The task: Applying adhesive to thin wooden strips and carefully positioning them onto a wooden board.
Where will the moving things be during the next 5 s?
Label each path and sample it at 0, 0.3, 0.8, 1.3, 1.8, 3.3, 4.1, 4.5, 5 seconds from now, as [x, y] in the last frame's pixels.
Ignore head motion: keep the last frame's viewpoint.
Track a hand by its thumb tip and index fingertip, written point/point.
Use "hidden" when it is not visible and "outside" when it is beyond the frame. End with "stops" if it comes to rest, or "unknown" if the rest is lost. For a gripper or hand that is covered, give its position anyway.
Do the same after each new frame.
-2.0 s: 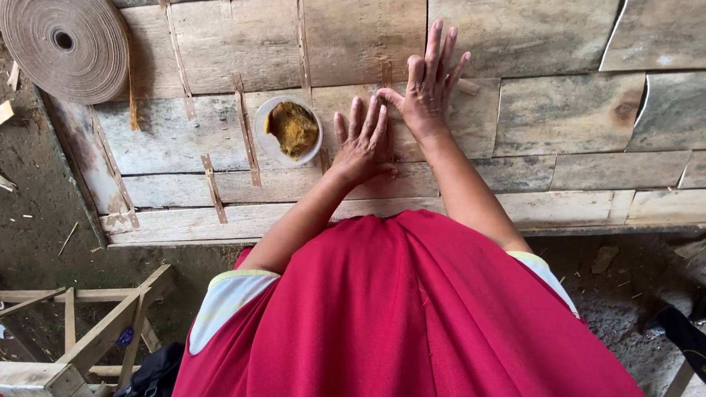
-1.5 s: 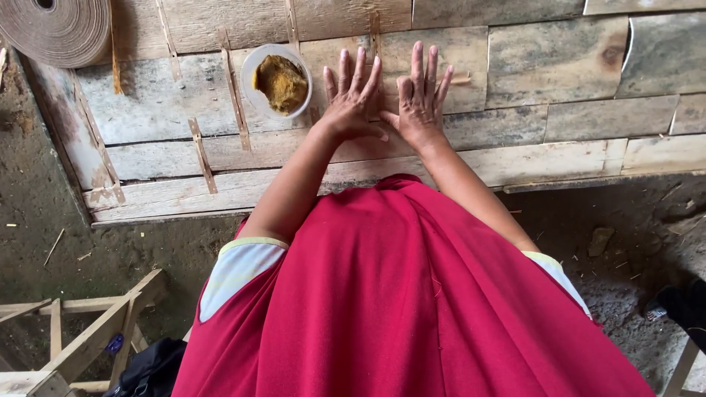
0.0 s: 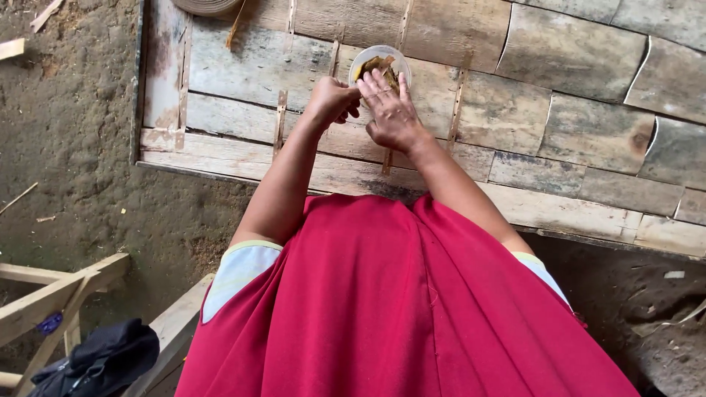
short perforated brown strip: hidden [360, 78] [399, 88] [381, 87] [400, 91] [494, 168] [488, 167] [491, 177] [485, 181]
left hand: [359, 93]/[357, 104] [356, 83]/[355, 91] [365, 87]/[366, 96] [343, 65]/[324, 64] [395, 110]/[387, 78] [482, 140]/[477, 134] [475, 137]/[474, 127] [480, 159]/[487, 140] [474, 175]/[484, 142]
right hand: [375, 115]/[363, 82] [383, 117]/[364, 82] [418, 61]/[407, 59] [397, 98]/[399, 104] [407, 97]/[401, 103] [484, 190]/[478, 194] [474, 187]/[472, 194] [476, 188]/[472, 195] [473, 193]/[474, 204]

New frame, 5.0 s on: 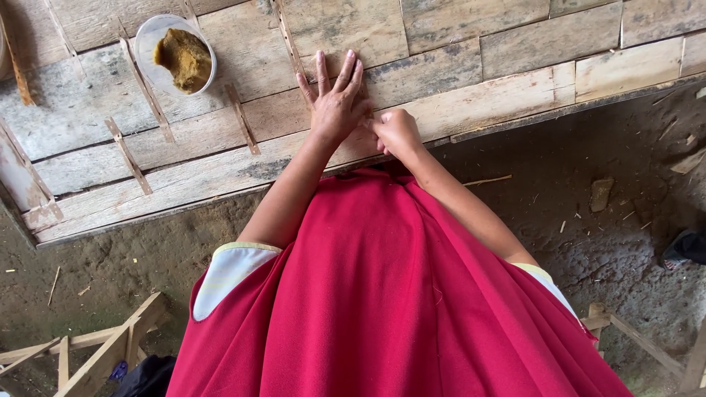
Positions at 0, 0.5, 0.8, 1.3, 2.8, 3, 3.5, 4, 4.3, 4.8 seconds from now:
large roll of brown tape: [3, 50] [3, 50] [3, 50] [3, 50] [3, 50] [3, 50] [3, 50] [3, 50] [3, 50] outside
short perforated brown strip: [368, 110] [368, 93] stops
left hand: [371, 104]/[360, 62] [378, 125]/[364, 68] [380, 129]/[356, 71] [383, 134]/[360, 75] [381, 133]/[381, 109] [377, 135]/[376, 114] [275, 131]/[275, 114] [30, 113]/[5, 97] [72, 95]/[20, 57] [53, 86]/outside
right hand: [373, 127]/[377, 139] [367, 95]/[391, 58] [356, 71]/[390, 32] [367, 90]/[390, 29] [366, 71]/[382, 26] [359, 52]/[382, 0] [289, 64]/[276, 45] [68, 85]/[43, 67] [75, 66]/[59, 45] [59, 46]/[41, 30]

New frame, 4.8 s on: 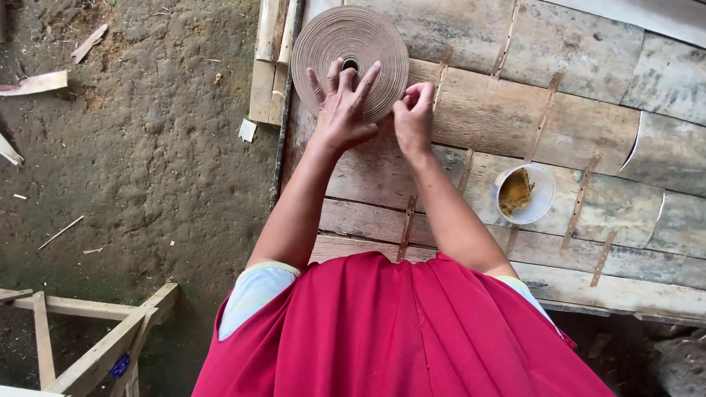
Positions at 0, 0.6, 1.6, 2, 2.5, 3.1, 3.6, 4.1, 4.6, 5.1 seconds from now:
large roll of brown tape: [350, 64] [364, 134] [423, 209] [493, 251] [456, 243] [513, 272] [464, 253] [502, 273] [503, 282] [463, 274]
long perforated brown strip: hidden [428, 88] [450, 247] [541, 274] [506, 269] [558, 233] [485, 277] [488, 308] [499, 337] [492, 279]
left hand: [368, 126]/[377, 60] [320, 151]/[341, 120] [353, 225]/[394, 191] [458, 269]/[469, 218] [406, 274]/[426, 215] [498, 295]/[479, 228] [427, 287]/[438, 219] [484, 297]/[471, 234] [482, 306]/[474, 239] [447, 303]/[428, 247]
right hand: [400, 103]/[409, 91] [477, 126]/[464, 114] [482, 239]/[472, 236] [486, 275]/[485, 268] [526, 241]/[518, 239] [490, 278]/[485, 261] [477, 265]/[484, 225] [482, 284]/[479, 264] [476, 272]/[468, 274] [471, 256]/[476, 239]

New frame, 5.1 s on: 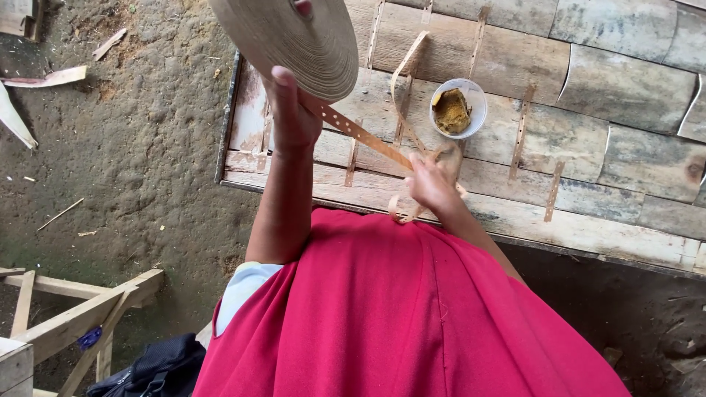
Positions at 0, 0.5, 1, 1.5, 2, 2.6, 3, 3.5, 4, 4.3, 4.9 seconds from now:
large roll of brown tape: [292, 33] [303, 34] [326, 46] [320, 41] [312, 28] [319, 70] [313, 75] stops
long perforated brown strip: [397, 157] [380, 141] [446, 165] [401, 190] [374, 151] [398, 128] [431, 140] [447, 131] [421, 187] [420, 189] [464, 187]
left hand: [287, 74]/[270, 23] [333, 90]/[286, 28] [371, 92]/[305, 38] [369, 74]/[303, 28] [369, 70]/[295, 21] [368, 117]/[342, 61] [363, 122]/[356, 65] [425, 141]/[419, 162] [415, 144]/[408, 159] [421, 143]/[417, 157] [471, 102]/[483, 117]
right hand: [402, 176]/[411, 166] [427, 135]/[418, 117] [365, 124]/[385, 110] [368, 119]/[376, 108] [370, 112]/[373, 112] [416, 106]/[418, 95] [521, 123]/[514, 96] [530, 93]/[531, 89] [424, 163]/[420, 131] [419, 166]/[418, 134] [458, 146]/[445, 135]

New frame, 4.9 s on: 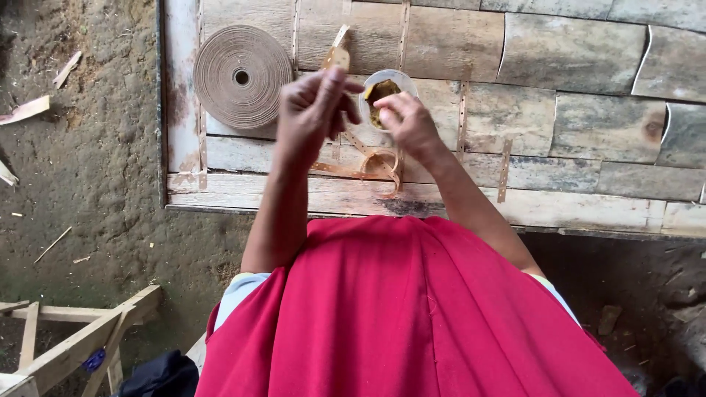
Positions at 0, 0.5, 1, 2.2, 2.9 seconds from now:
long perforated brown strip: [359, 165] [429, 154] [488, 113] [435, 68] [438, 62]
left hand: [342, 76]/[363, 89] [459, 88]/[474, 85] outside outside outside
right hand: [387, 118]/[374, 109] [466, 86]/[461, 97] [522, 45]/[516, 59] [434, 72]/[434, 73] [434, 76]/[435, 76]

